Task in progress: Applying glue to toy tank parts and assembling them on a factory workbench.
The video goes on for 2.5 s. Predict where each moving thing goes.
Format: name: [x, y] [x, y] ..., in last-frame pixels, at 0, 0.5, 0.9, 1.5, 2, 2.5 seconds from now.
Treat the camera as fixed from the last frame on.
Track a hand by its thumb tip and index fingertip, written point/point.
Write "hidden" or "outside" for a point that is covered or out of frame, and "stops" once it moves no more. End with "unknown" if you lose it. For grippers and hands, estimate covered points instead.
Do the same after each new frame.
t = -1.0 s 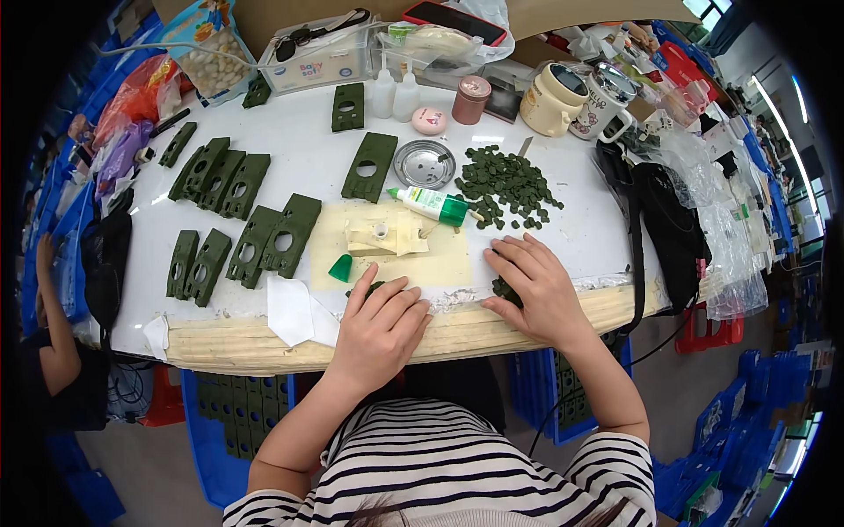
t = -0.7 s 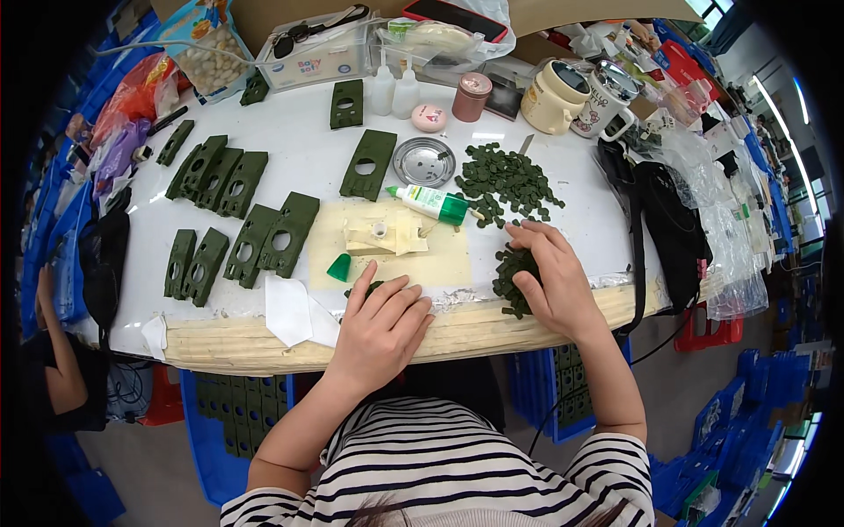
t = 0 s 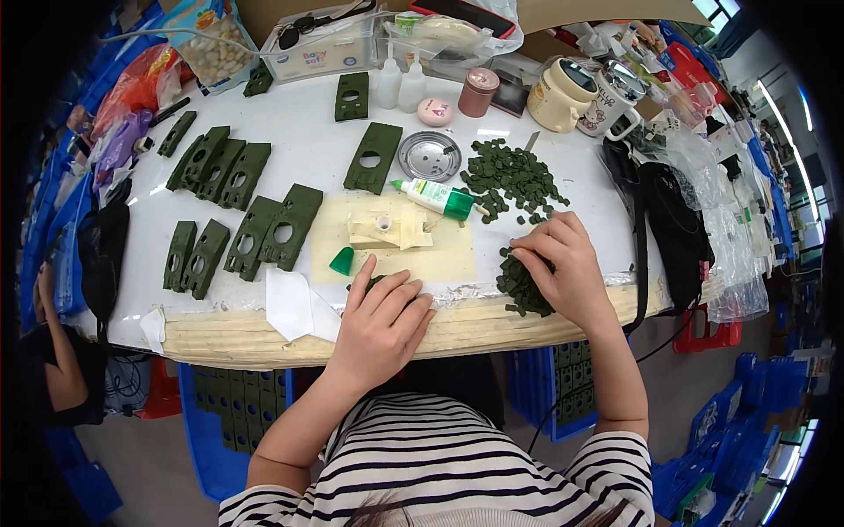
small dark green plastic tank part: [510, 248] [505, 202] hidden hidden hidden hidden
left hand: [425, 313]/[426, 301] [425, 313]/[425, 302] [428, 318]/[425, 305] [387, 362]/[341, 331] [378, 338]/[341, 323] [339, 308]/[322, 309]
right hand: [524, 256]/[526, 248] [513, 214]/[516, 207] [497, 304]/[500, 283] [532, 295]/[545, 263] [580, 240]/[578, 237] [584, 229]/[583, 236]

